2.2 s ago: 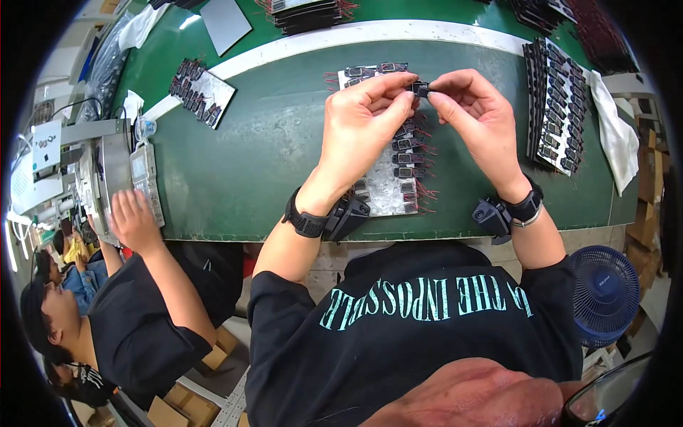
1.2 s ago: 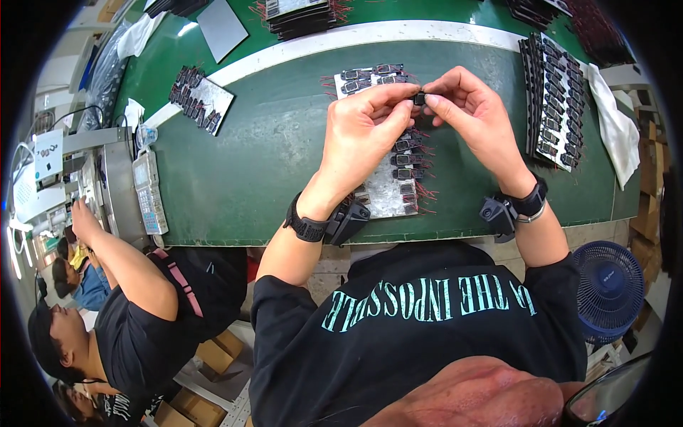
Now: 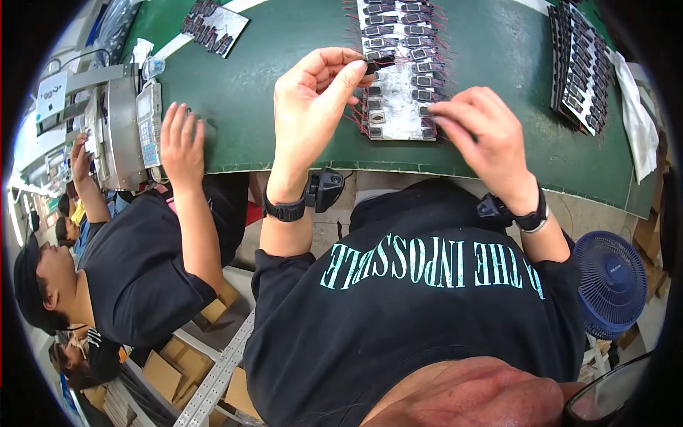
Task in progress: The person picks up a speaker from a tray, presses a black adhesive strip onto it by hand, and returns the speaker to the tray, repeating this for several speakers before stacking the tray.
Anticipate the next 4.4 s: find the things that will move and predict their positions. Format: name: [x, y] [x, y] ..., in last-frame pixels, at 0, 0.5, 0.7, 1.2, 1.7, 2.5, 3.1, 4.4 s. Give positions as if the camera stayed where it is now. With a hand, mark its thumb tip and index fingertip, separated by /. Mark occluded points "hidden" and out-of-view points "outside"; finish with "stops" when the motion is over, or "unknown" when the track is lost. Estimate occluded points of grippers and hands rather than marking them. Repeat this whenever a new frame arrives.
black plastic speaker housing: [379, 63] [391, 78] [391, 82] [428, 109] [428, 109] [429, 109] hidden hidden
black plastic speaker housing: hidden [187, 119] [187, 119] [187, 119] [187, 119] [229, 75] [421, 48] [419, 64]
small speaker with red wires: [425, 111] [425, 111] [425, 115] [519, 85] [527, 80] [471, 46] [424, 52] [426, 65]
left hand: [360, 66]/[359, 58] [373, 84]/[372, 73] [374, 87]/[375, 80] [415, 115]/[413, 110] [381, 95]/[378, 90] [237, 83]/[225, 82] [417, 66]/[409, 45] [415, 74]/[413, 57]
right hand: [447, 119]/[443, 106] [440, 118]/[438, 106] [442, 121]/[439, 107] [526, 95]/[524, 80] [530, 82]/[520, 68] [479, 50]/[468, 35] [439, 54]/[431, 45] [435, 67]/[426, 50]

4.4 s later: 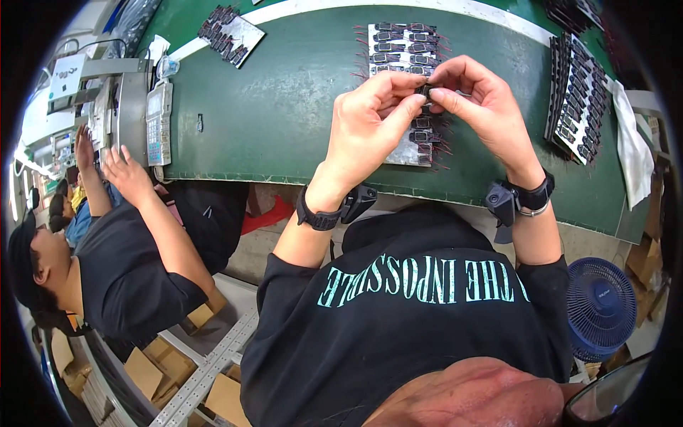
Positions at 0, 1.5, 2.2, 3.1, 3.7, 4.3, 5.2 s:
black plastic speaker housing: [422, 92] [394, 140] [421, 143] hidden hidden hidden [420, 145]
black plastic speaker housing: hidden hidden hidden [200, 123] [200, 123] [200, 123] [273, 88]
small speaker with red wires: hidden [426, 144] [487, 134] [482, 136] [483, 136] [433, 139] [442, 88]
left hand: [417, 100]/[417, 84] [382, 136]/[383, 125] [410, 147]/[407, 137] [407, 148]/[423, 136] [412, 145]/[423, 133] [416, 151]/[409, 142] [282, 98]/[273, 87]
right hand: [436, 95]/[430, 78] [442, 151]/[441, 142] [497, 139]/[500, 129] [494, 141]/[495, 132] [497, 139]/[497, 128] [440, 143]/[432, 133] [456, 84]/[445, 74]

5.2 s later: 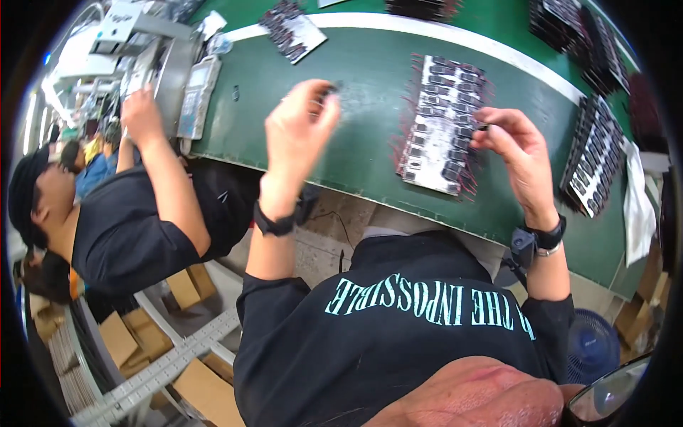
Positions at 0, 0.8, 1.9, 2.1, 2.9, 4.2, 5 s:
black plastic speaker housing: [330, 91] [465, 136] [467, 157] [469, 172] [390, 146] [454, 170] [458, 174]
small speaker with red wires: [481, 127] [469, 134] hidden hidden hidden hidden hidden
small speaker with red wires: [452, 188] [452, 188] [452, 188] [452, 188] [452, 188] [451, 186] [468, 199]
left hand: [335, 102]/[328, 90] [459, 151]/[461, 128] [460, 166]/[465, 146] [460, 180]/[466, 164] [380, 152]/[379, 139] [447, 170]/[449, 158] [444, 176]/[445, 163]
right hand: [495, 126]/[486, 115] [480, 141]/[480, 128] [475, 160]/[477, 144] [472, 177]/[478, 160] [464, 201]/[459, 188] [461, 201]/[459, 188] [472, 210]/[472, 206]

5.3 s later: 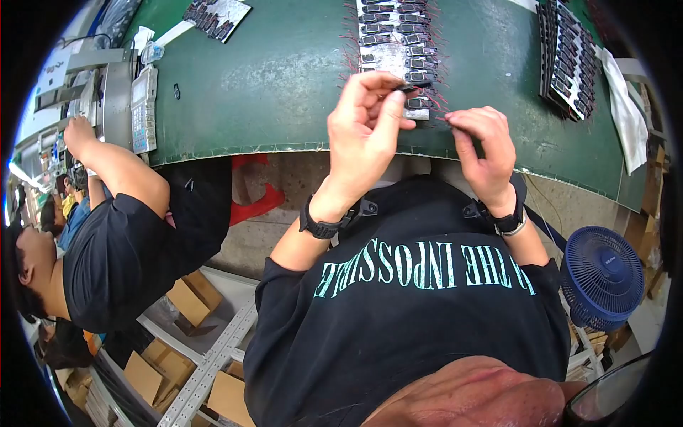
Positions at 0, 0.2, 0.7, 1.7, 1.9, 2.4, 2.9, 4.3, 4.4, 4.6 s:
black plastic speaker housing: [414, 86] [373, 73] [318, 52] [432, 78] [430, 78] [433, 65] [437, 65] [385, 65] [380, 62] [352, 59]
small speaker with red wires: [444, 121] [466, 104] [516, 94] hidden hidden hidden hidden [466, 48] [467, 49] [456, 56]
left hand: [398, 94]/[396, 81] [362, 83]/[358, 69] [308, 63]/[306, 51] [420, 84]/[422, 73] [421, 82]/[418, 75] [422, 76]/[417, 69] [424, 74]/[419, 68] [381, 74]/[379, 64] [372, 69]/[372, 60] [343, 58]/[346, 53]
right hand: [457, 130]/[455, 119] [467, 112]/[464, 99] [512, 95]/[503, 81] [448, 92]/[445, 78] [440, 93]/[442, 82] [434, 84]/[443, 72] [441, 80]/[447, 69] [473, 55]/[468, 44] [472, 56]/[467, 44] [462, 56]/[452, 45]

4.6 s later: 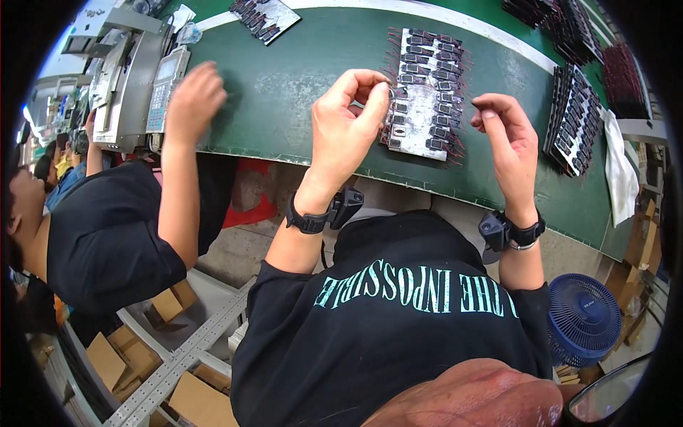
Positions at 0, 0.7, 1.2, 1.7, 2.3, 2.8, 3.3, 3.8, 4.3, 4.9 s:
black plastic speaker housing: [393, 93] [423, 99] [429, 91] [423, 95] [419, 95] [420, 93] [418, 96] [409, 94] [440, 98] [420, 87]
small speaker with red wires: hidden hidden hidden hidden hidden hidden [386, 79] [380, 75] [337, 104] hidden
left hand: [386, 91]/[388, 86] [409, 94]/[410, 90] [320, 88]/[315, 82] [389, 93]/[393, 86] [389, 96]/[386, 90] [388, 96]/[387, 89] [383, 89]/[382, 86] [373, 82]/[373, 76] [329, 110]/[329, 101] [410, 103]/[409, 83]
right hand: [488, 110]/[480, 98] [438, 99]/[437, 102] [448, 92]/[456, 93] [442, 94]/[453, 95] [440, 93]/[452, 95] [441, 93]/[452, 95] [440, 96]/[451, 97] [428, 91]/[438, 89] [454, 83]/[459, 83] [440, 85]/[436, 85]

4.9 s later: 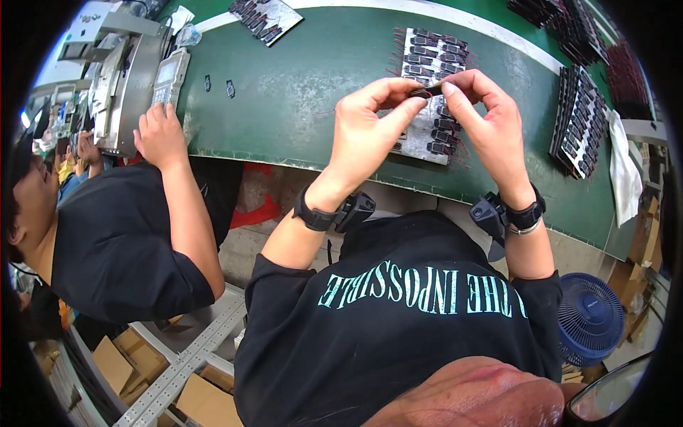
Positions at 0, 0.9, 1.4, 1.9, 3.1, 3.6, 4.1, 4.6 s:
black plastic speaker housing: [429, 91] [414, 93] [416, 92] [416, 92] hidden hidden hidden hidden
black plastic speaker housing: [229, 89] [229, 89] [229, 89] [256, 78] [466, 87] [468, 96] [466, 105] [470, 110]
small speaker with red wires: hidden [492, 82] [516, 88] [507, 82] [489, 96] [467, 98] hidden hidden
left hand: [419, 107]/[417, 86] [401, 90]/[391, 88] [268, 84]/[259, 89] [259, 82]/[247, 78] [452, 102]/[452, 77] [455, 109]/[460, 86] [456, 114]/[460, 93] [458, 119]/[461, 102]
right hand: [449, 88]/[445, 88] [503, 86]/[492, 72] [521, 94]/[508, 82] [515, 86]/[504, 75] [500, 95]/[487, 83] [478, 106]/[472, 96] [472, 109]/[466, 98] [473, 112]/[467, 93]

